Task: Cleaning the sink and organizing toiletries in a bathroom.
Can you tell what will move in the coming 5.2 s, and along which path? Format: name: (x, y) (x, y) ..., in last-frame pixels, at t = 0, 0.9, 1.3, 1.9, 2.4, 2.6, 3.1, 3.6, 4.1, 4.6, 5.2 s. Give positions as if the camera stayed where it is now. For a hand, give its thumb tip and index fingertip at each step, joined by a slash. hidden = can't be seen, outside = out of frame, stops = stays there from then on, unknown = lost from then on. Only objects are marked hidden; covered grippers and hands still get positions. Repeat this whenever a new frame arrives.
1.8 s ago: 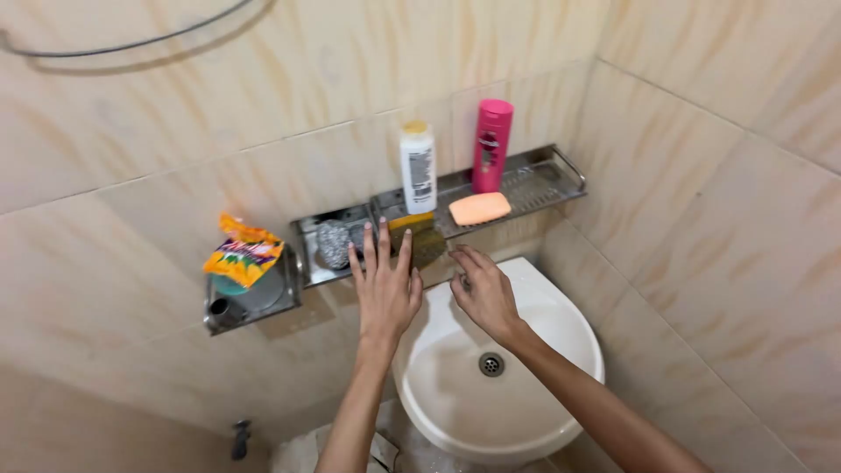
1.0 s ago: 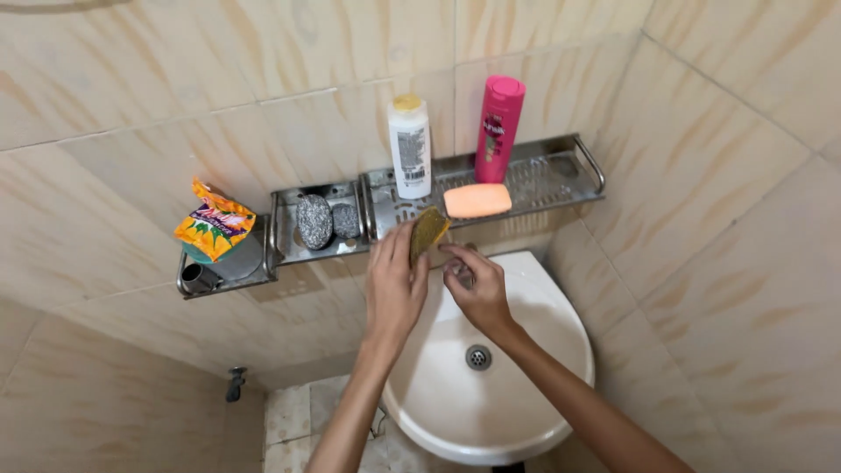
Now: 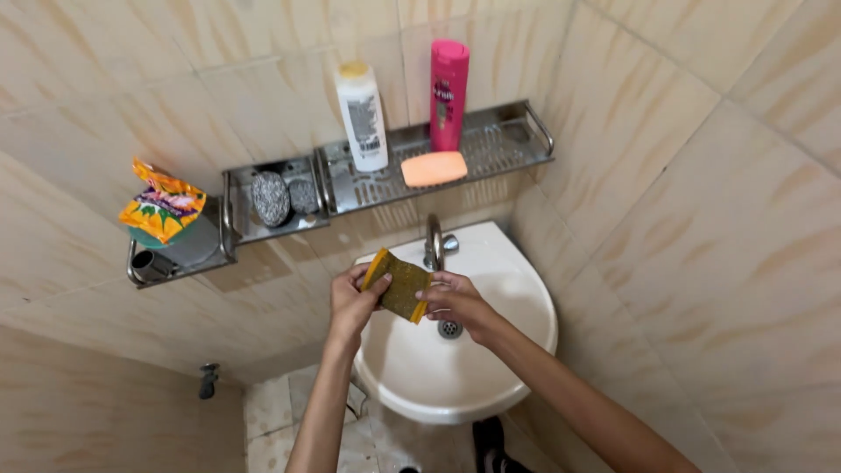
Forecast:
green scouring pad with yellow edges: (399, 285) (409, 264) (404, 258) (388, 261) (386, 264) (388, 263) (394, 255) (394, 256) (394, 259) (400, 266) (400, 266)
left hand: (387, 275)/(388, 266) (394, 271)/(391, 260) (393, 267)/(394, 255) (425, 264)/(414, 243) (419, 268)/(411, 242) (419, 268)/(411, 243) (418, 268)/(410, 246) (418, 271)/(408, 250) (416, 279)/(406, 258) (427, 287)/(416, 265) (406, 308)/(393, 295)
right hand: (420, 294)/(420, 284) (426, 268)/(427, 266) (424, 268)/(421, 258) (462, 261)/(461, 252) (447, 247)/(445, 241) (449, 251)/(445, 240) (446, 235)/(444, 233) (448, 245)/(445, 234) (456, 265)/(456, 255) (439, 286)/(433, 286) (420, 305)/(414, 305)

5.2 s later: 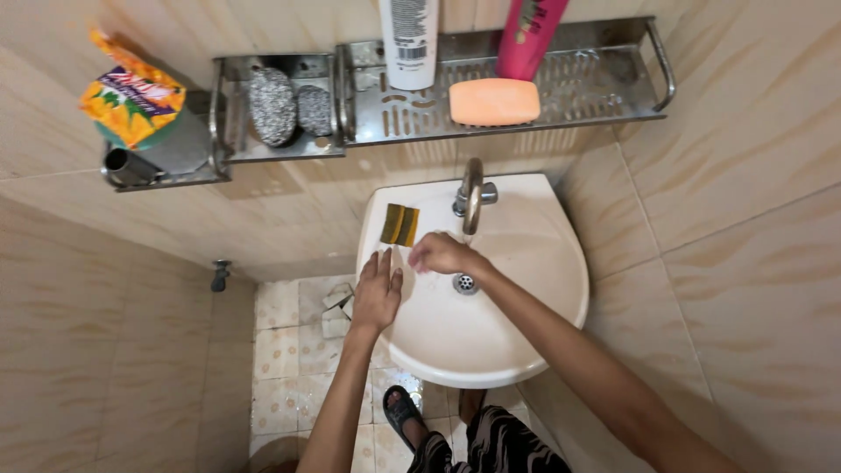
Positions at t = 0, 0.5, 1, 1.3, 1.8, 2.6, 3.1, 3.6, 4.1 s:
green scouring pad with yellow edges: (399, 225) (399, 225) (399, 225) (399, 225) (406, 201) (470, 248) (450, 257) (463, 257) (463, 237)
left hand: (398, 272)/(386, 250) (439, 261)/(428, 245) (460, 214)/(467, 213) (453, 224)/(464, 230) (410, 222)/(397, 198) (466, 253)/(466, 241) (435, 244)/(436, 235) (448, 240)/(449, 234) (457, 236)/(465, 233)
right hand: (419, 265)/(412, 263) (436, 240)/(431, 238) (476, 231)/(455, 234) (459, 223)/(448, 227) (456, 227)/(438, 228) (481, 236)/(449, 240) (460, 241)/(445, 242) (491, 259)/(489, 243) (482, 211)/(456, 221)

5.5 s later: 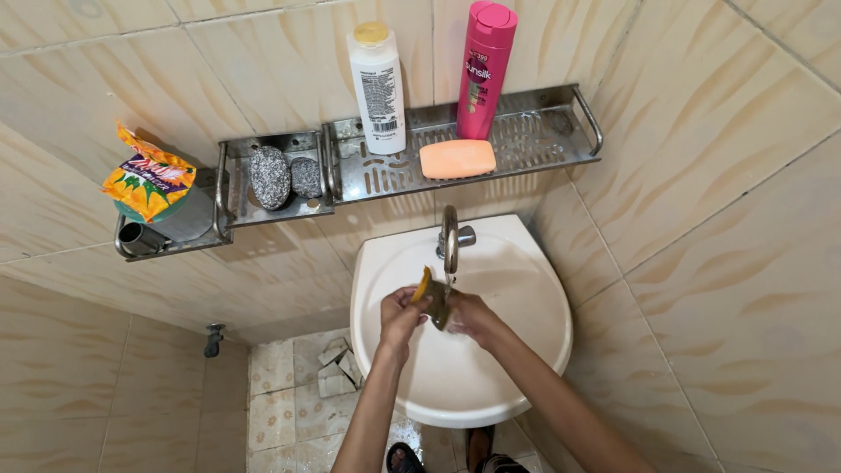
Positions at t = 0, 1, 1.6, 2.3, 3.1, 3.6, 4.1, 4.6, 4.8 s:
green scouring pad with yellow edges: (432, 300) (378, 296) (419, 300) (449, 291) (441, 263) (459, 292) (450, 295) (413, 277) (393, 266)
left hand: (431, 300)/(429, 295) (374, 293)/(371, 292) (417, 293)/(414, 289) (445, 279)/(439, 272) (419, 255)/(418, 248) (407, 233)/(430, 231) (411, 234)/(441, 243) (398, 269)/(400, 267) (374, 263)/(374, 261)
right hand: (448, 297)/(439, 298) (431, 327)/(417, 327) (409, 277)/(406, 273) (450, 272)/(436, 279) (440, 265)/(435, 264) (470, 286)/(463, 283) (461, 287)/(454, 285) (418, 250)/(420, 260) (421, 245)/(417, 249)

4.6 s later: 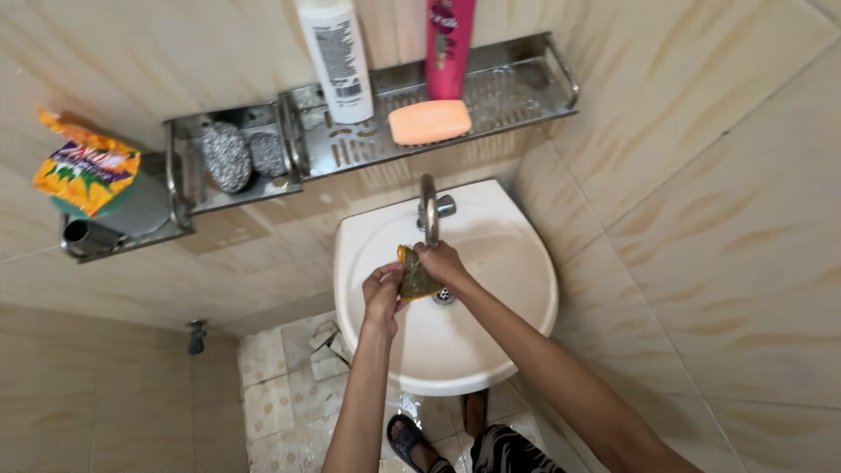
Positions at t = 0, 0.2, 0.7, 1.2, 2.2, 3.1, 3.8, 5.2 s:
green scouring pad with yellow edges: (415, 275) (391, 266) (413, 270) (472, 263) (380, 302) (404, 292) (481, 270) (464, 285)
left hand: (398, 269)/(400, 266) (370, 264)/(369, 262) (395, 262)/(396, 262) (465, 257)/(463, 253) (365, 292)/(362, 291) (391, 286)/(393, 280) (474, 263)/(464, 245) (458, 271)/(449, 261)
right hand: (417, 244)/(420, 254) (420, 238)/(416, 244) (445, 233)/(444, 252) (526, 268)/(530, 273) (424, 271)/(427, 275) (414, 266)/(409, 267) (481, 265)/(467, 262) (468, 272)/(463, 262)

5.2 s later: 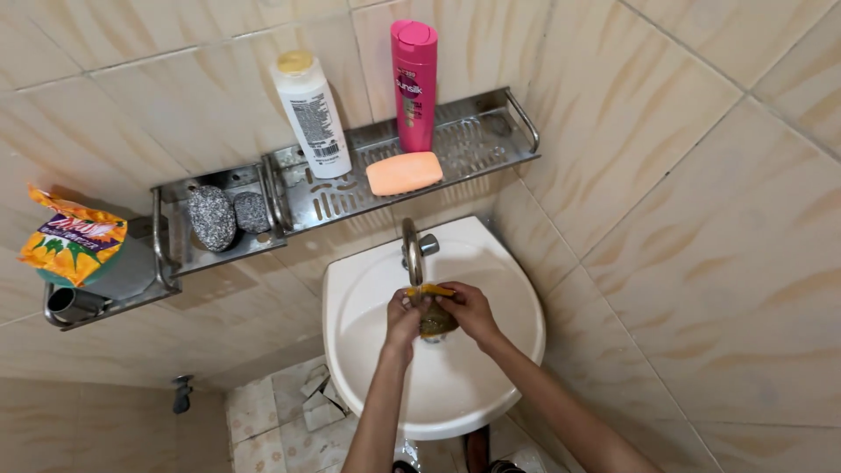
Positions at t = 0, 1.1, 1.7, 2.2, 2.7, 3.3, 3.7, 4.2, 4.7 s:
green scouring pad with yellow edges: (432, 311) (402, 268) (399, 276) (467, 283) (530, 132) (526, 103) (519, 107) stops
chrome tap knob: (428, 244) (441, 215) (466, 203) (466, 203) (466, 203) (466, 203) (466, 203) (466, 203) hidden
left hand: (428, 298)/(420, 290) (396, 261)/(395, 254) (394, 269)/(395, 263) (457, 264)/(454, 246) (516, 114)/(508, 93) (502, 103)/(499, 85) (352, 135)/(319, 98) (246, 185)/(186, 139) (351, 122)/(317, 66)
right hand: (435, 299)/(431, 290) (438, 217)/(437, 226) (464, 264)/(459, 259) (480, 275)/(479, 265) (555, 118)/(563, 104) (545, 97)/(547, 95) (438, 125)/(432, 111) (303, 189)/(292, 163) (387, 115)/(407, 70)

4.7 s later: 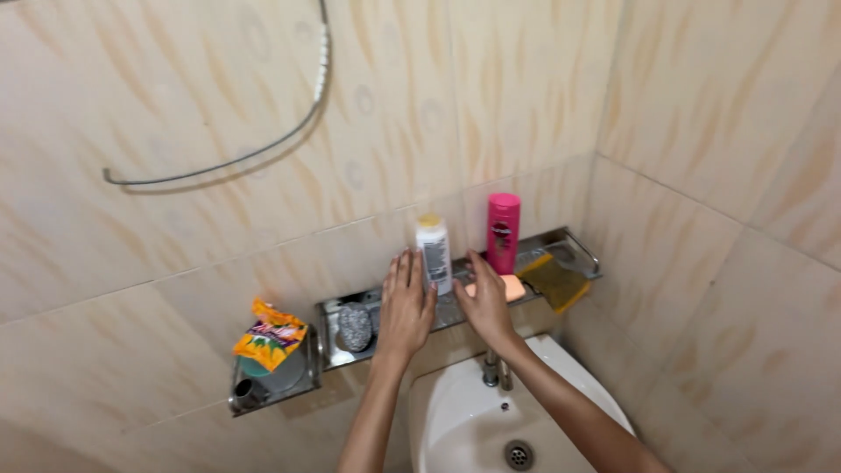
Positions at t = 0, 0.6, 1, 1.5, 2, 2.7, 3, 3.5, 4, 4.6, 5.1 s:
white shampoo bottle with gold cap: (435, 255) (431, 262) (391, 260) (366, 269) (363, 270) (338, 270) (328, 273) (317, 291) (317, 291) hidden hidden
large speckled grey scrubbing stone: (353, 326) (353, 326) (370, 306) (357, 311) (349, 310) (325, 306) (323, 308) (327, 323) (258, 407) outside hidden
left hand: (434, 285)/(414, 250) (425, 276)/(410, 247) (385, 315)/(357, 285) (366, 330)/(352, 320) (353, 324)/(342, 319) (329, 318)/(312, 298) (329, 321)/(309, 301) (332, 337)/(311, 314) (239, 454)/(229, 427) unknown
right hand: (457, 279)/(472, 250) (429, 279)/(437, 256) (381, 271)/(396, 244) (361, 283)/(376, 259) (353, 285)/(365, 258) (335, 283)/(341, 255) (330, 288)/(336, 266) (358, 311)/(361, 295) (254, 411)/(232, 392) unknown

